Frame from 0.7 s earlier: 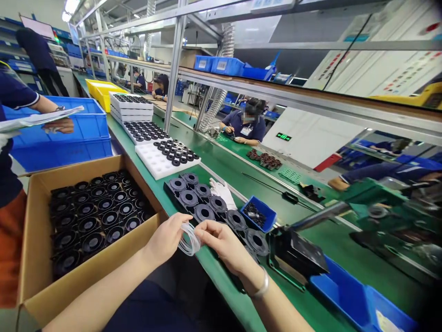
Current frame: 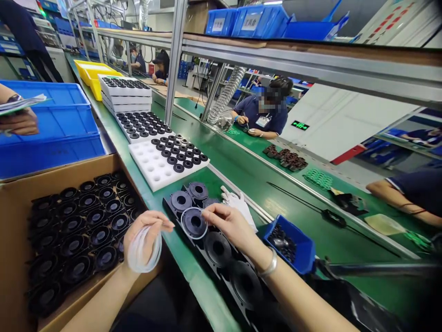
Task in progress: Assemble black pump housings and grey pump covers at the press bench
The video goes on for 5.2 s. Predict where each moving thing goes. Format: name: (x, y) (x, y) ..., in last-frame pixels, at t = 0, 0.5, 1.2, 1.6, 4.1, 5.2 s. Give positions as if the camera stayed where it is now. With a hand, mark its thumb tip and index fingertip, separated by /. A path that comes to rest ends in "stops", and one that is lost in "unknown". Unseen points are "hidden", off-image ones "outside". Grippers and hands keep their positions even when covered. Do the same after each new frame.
bundle of translucent white rings: (144, 249) (176, 226) (182, 230) (183, 230) hidden (63, 273)
translucent white ring: (194, 223) (200, 188) (203, 186) (204, 186) hidden (178, 189)
green clipboard with papers: (19, 105) hidden hidden hidden (118, 147) (150, 241)
left hand: (159, 225)/(162, 226) (191, 203)/(197, 193) (192, 204)/(201, 196) (193, 205)/(203, 197) (84, 201)/(92, 196) (92, 248)/(112, 235)
right hand: (202, 211)/(205, 221) (204, 182)/(205, 187) (205, 183)/(205, 185) (205, 183)/(209, 185) (27, 150)/(58, 137) (154, 229)/(152, 223)

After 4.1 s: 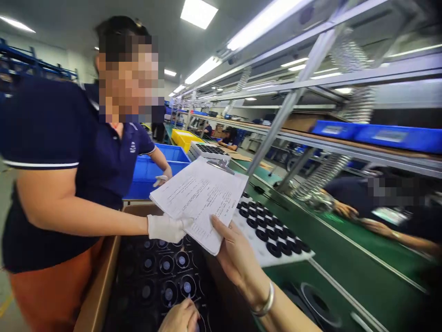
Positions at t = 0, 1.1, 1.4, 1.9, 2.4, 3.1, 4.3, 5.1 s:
green clipboard with papers: (200, 200) outside outside outside outside (234, 328) (232, 327) (230, 323)
left hand: (186, 256)/(189, 251) outside/(203, 320) outside/(204, 318) outside/(211, 328) outside/(210, 320) outside/(211, 327) outside/(209, 324) (201, 331)/(208, 317)
right hand: (213, 216)/(212, 203) outside outside/(306, 331) outside outside outside outside outside

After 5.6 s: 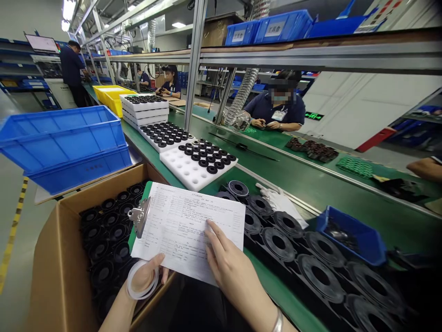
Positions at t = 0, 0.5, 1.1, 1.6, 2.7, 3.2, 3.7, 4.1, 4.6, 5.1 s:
bundle of translucent white rings: (143, 279) (140, 281) (138, 284) (137, 280) hidden hidden (159, 258) (231, 269) (276, 273) (266, 264)
green clipboard with papers: (189, 231) (184, 230) (191, 244) (187, 241) (297, 138) (393, 86) outside stops
right hand: (210, 247)/(204, 230) (210, 249)/(203, 233) (219, 200)/(216, 201) (216, 206)/(218, 211) outside/(404, 146) unknown

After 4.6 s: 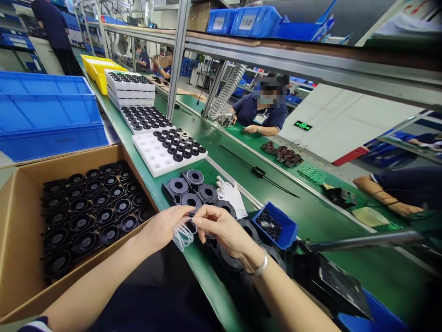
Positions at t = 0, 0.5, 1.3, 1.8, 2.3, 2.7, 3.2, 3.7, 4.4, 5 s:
bundle of translucent white rings: (182, 234) (179, 229) (193, 222) (193, 224) (192, 223) (198, 227) (199, 226) (218, 225) (203, 234) (206, 243)
left hand: (188, 219)/(197, 210) (185, 210)/(195, 198) (205, 204)/(212, 196) (202, 206)/(210, 199) (201, 205)/(212, 199) (204, 208)/(214, 200) (205, 205)/(214, 199) (218, 209)/(226, 202) (214, 212)/(223, 207) (219, 224)/(229, 219)
right hand: (194, 219)/(198, 225) (220, 187)/(224, 195) (214, 183)/(215, 187) (214, 184)/(215, 187) (215, 185)/(217, 188) (219, 189)/(223, 193) (226, 184)/(227, 190) (234, 220)/(231, 223) (237, 205)/(240, 212) (234, 202)/(235, 205)

